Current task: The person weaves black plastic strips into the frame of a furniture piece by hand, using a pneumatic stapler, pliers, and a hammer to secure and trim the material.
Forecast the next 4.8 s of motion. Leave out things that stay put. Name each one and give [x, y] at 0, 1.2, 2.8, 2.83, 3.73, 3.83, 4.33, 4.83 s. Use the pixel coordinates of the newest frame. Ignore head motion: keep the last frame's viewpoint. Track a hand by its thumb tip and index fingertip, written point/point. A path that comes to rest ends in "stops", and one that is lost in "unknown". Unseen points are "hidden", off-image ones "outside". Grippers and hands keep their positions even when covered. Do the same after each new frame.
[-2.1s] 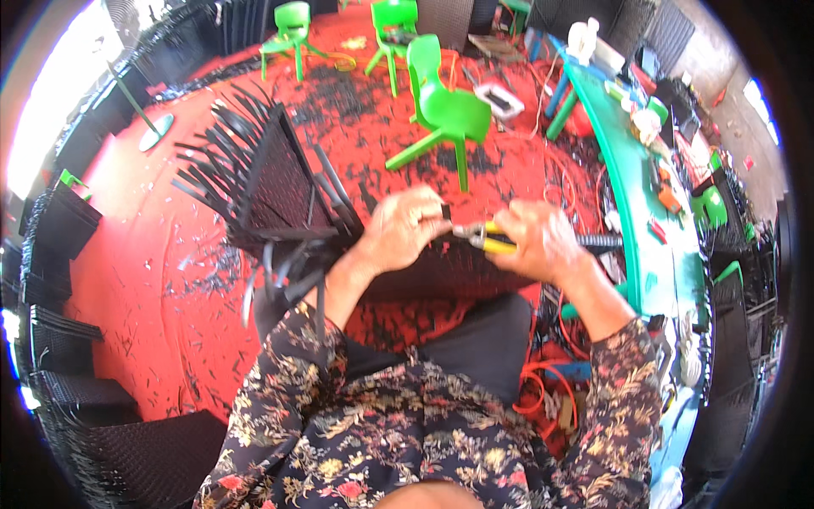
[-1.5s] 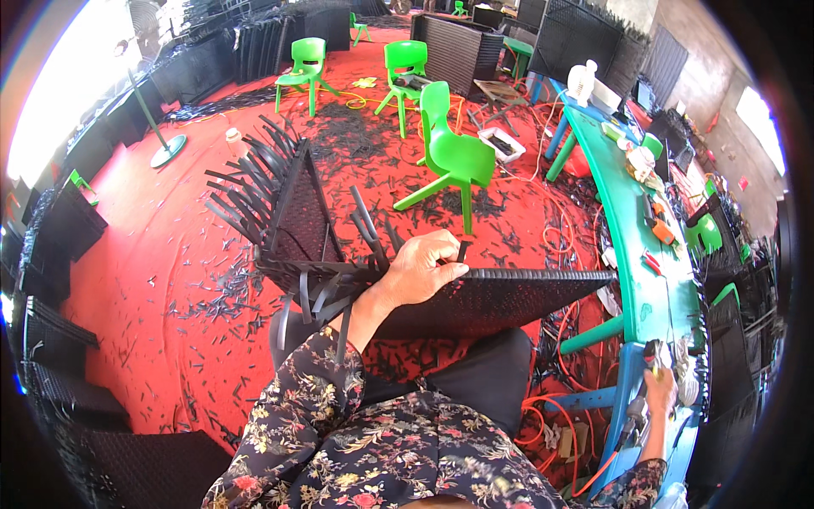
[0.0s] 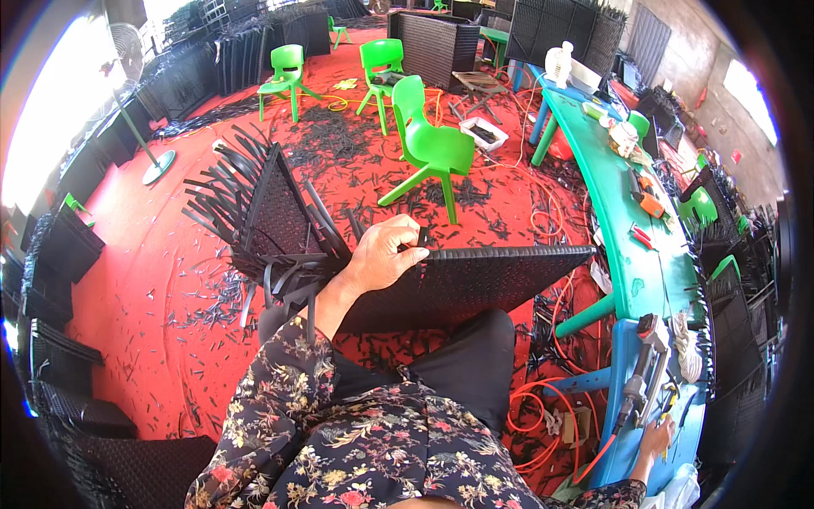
yellow-handled cutting pliers: [666, 420] [649, 434] stops
pointed metal weaving tool: hidden hidden [632, 496] [636, 490] [434, 305] [434, 303] [442, 294] [440, 308]
left hand: [421, 252]/[408, 252] [430, 336]/[422, 335] [412, 232]/[416, 219] [411, 235]/[415, 221] [433, 248]/[438, 234] [434, 248]/[440, 235] [431, 253]/[436, 240] [434, 255]/[439, 242]
right hand: [657, 425]/[670, 416] [547, 406]/[552, 395] [636, 486]/[635, 480] [639, 480]/[637, 476] [431, 314]/[421, 312] [427, 312]/[419, 308] [435, 304]/[437, 293] [435, 318]/[427, 311]

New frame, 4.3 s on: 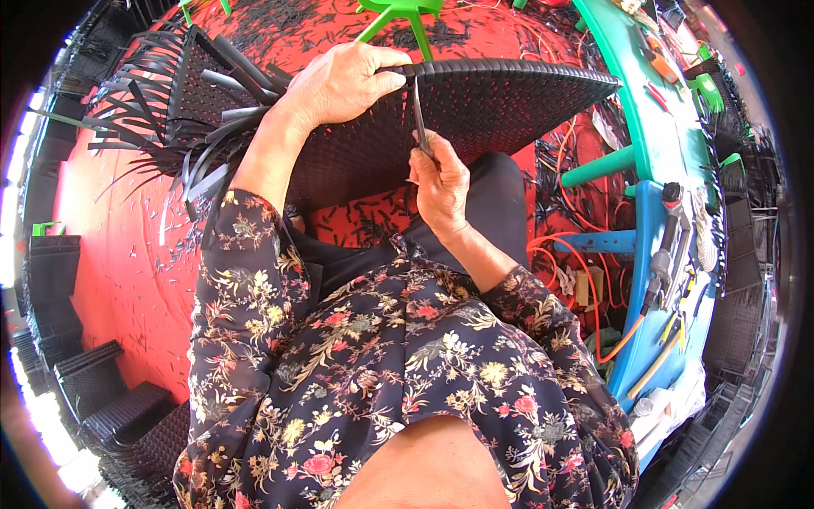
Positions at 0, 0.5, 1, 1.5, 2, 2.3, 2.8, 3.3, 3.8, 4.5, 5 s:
pointed metal weaving tool: [422, 134] [420, 151] [413, 149] [415, 145] [416, 146] [411, 150] [407, 151] [412, 147] [417, 150] [439, 167] [662, 218]
black woven furniture frame: [375, 140] [379, 141] [377, 144] [378, 142] [378, 143] [374, 149] [372, 151] [375, 152] [373, 154] [362, 153] [399, 142]
left hand: [395, 83]/[402, 67] [399, 83]/[406, 68] [405, 84]/[394, 79] [406, 82]/[389, 82] [399, 83]/[388, 78] [395, 88]/[385, 83] [396, 88]/[379, 90] [393, 94]/[396, 79] [389, 97]/[393, 73] [370, 92]/[384, 78] [374, 81]/[367, 89]
right hand: [414, 148]/[414, 133] [416, 165]/[405, 157] [406, 165]/[392, 158] [401, 163]/[405, 142] [406, 164]/[410, 139] [403, 171]/[396, 149] [411, 173]/[393, 155] [404, 172]/[408, 146] [413, 171]/[410, 148] [438, 186]/[428, 169] [654, 239]/[654, 229]

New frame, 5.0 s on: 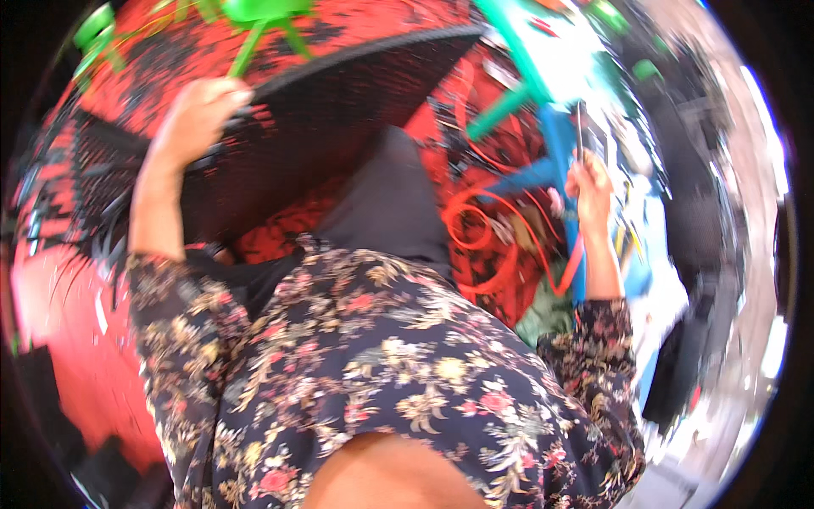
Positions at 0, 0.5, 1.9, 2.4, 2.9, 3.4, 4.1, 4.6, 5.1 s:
black woven furniture frame: [280, 146] [250, 167] [296, 125] [315, 145] [320, 145] [313, 140] [302, 149] stops
black plastic strip: hidden hidden [326, 145] [308, 86] [280, 111] [282, 98] [265, 95] [268, 105] [271, 114]
left hand: [245, 94]/[243, 105] [187, 65]/[196, 42] [276, 135]/[261, 140] [286, 154]/[275, 146] [288, 151]/[274, 138] [279, 156]/[270, 136] [274, 151]/[280, 123] [267, 157]/[279, 121] [262, 164]/[277, 126]
right hand: [576, 165]/[574, 156] [601, 183]/[605, 167] [304, 160]/[307, 153] [299, 104]/[309, 125] [243, 54]/[256, 72] [250, 89]/[274, 80] [278, 96]/[245, 73] [272, 97]/[261, 109] [278, 126]/[260, 129]

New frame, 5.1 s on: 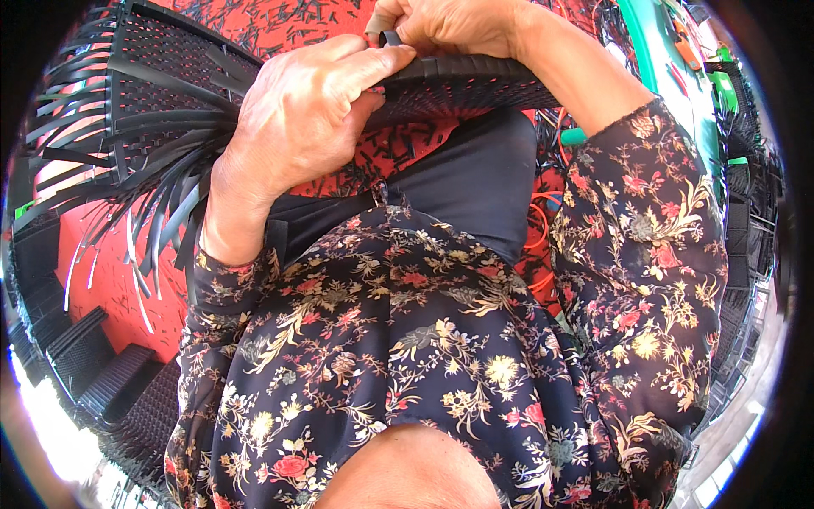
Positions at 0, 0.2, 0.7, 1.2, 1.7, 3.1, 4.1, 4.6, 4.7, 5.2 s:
gray pneumatic stapler: [674, 222] [674, 222] [674, 222] [674, 222] [674, 222] hidden [670, 215] [713, 222] [724, 223] [621, 155]
black woven furniture frame: [413, 94] [407, 91] [369, 113] [374, 112] [399, 84] [423, 93] [382, 94] [418, 91] [425, 91] [440, 92]
black plastic strip: [389, 38] [388, 47] [383, 75] [391, 96] [383, 82] hidden hidden hidden hidden hidden
left hand: [368, 91]/[404, 55] [358, 82]/[398, 51] [363, 70]/[385, 50] [366, 78]/[397, 47] [387, 93]/[376, 72] [399, 76]/[396, 45] [366, 73]/[357, 57] [398, 68]/[385, 56] [404, 67]/[392, 51] [422, 59]/[423, 36]
right hand: [393, 53]/[371, 50] [398, 53]/[375, 53] [396, 101]/[395, 93] [381, 160]/[409, 153] [393, 60]/[410, 73] [376, 38]/[388, 41] [658, 212]/[658, 215] [698, 231]/[701, 228] [706, 244]/[706, 218] [590, 292]/[575, 198]

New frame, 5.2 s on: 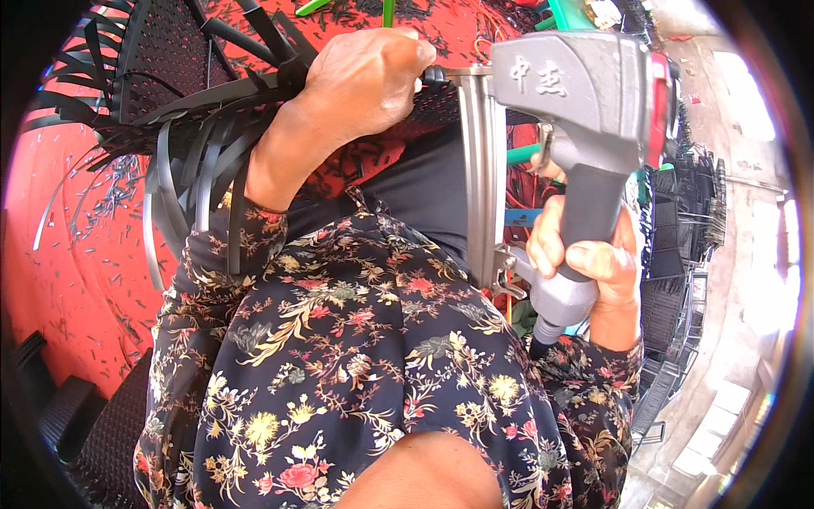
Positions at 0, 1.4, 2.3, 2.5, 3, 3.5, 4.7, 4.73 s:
yellow-handled cutting pliers: [608, 300] [608, 300] [608, 300] [608, 300] [608, 300] [604, 305] [453, 49] [453, 49]
gray pneumatic stapler: [572, 159] [564, 179] [645, 202] [637, 213] [620, 238] [611, 234] stops
black woven furniture frame: [426, 108] [450, 116] [419, 113] [402, 115] [363, 92] [345, 83] [344, 93] [345, 93]
left hand: [413, 78]/[422, 59] [439, 88]/[461, 72] [408, 81]/[409, 63] [399, 75]/[395, 57] [319, 27]/[314, 25] outside [384, 19]/[378, 22] [387, 20]/[379, 22]
right hand: [575, 247]/[546, 188] [573, 240]/[549, 185] [616, 210]/[604, 189] [607, 216]/[608, 207] [582, 223]/[607, 222] [590, 300]/[601, 295] [464, 75]/[477, 37] [464, 74]/[476, 37]

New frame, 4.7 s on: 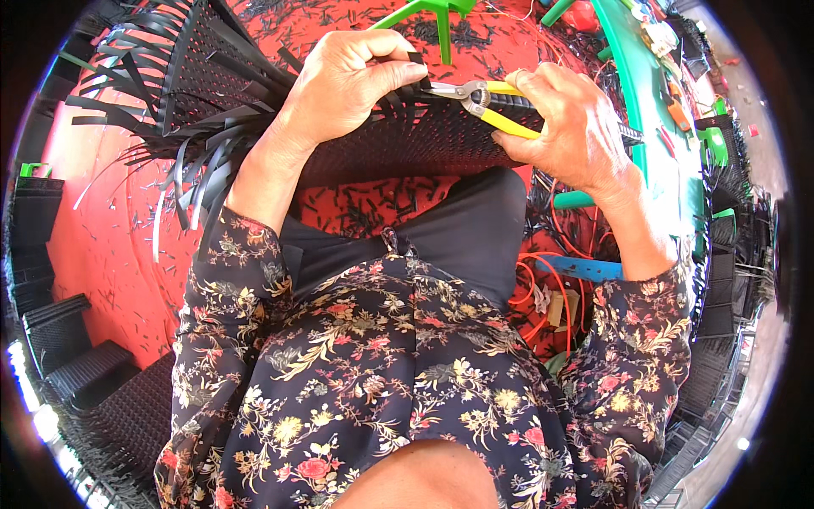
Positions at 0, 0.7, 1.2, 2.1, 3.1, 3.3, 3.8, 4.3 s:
yellow-handled cutting pliers: [486, 103] [666, 241] hidden hidden hidden hidden hidden hidden
black woven furniture frame: [388, 143] [400, 143] [401, 144] [443, 154] [466, 158] [470, 157] [459, 152] [445, 154]
black plastic strip: [416, 61] [397, 29] hidden hidden hidden hidden hidden hidden
black plastic strip: hidden hidden hidden [500, 81] [463, 95] [455, 91] [423, 74] hidden
left hand: [422, 72]/[416, 73] [371, 17]/[382, 33] [397, 113]/[386, 113] [433, 102]/[433, 96] [440, 144]/[436, 122] [439, 143]/[438, 121] [435, 138]/[450, 118] [425, 134]/[440, 117]
right hand: [504, 125]/[516, 85] [652, 231]/[664, 227] [664, 303]/[676, 301] [471, 95]/[462, 98] [443, 25]/[458, 56] [426, 36]/[450, 48] [412, 83]/[435, 90] [442, 119]/[424, 118]

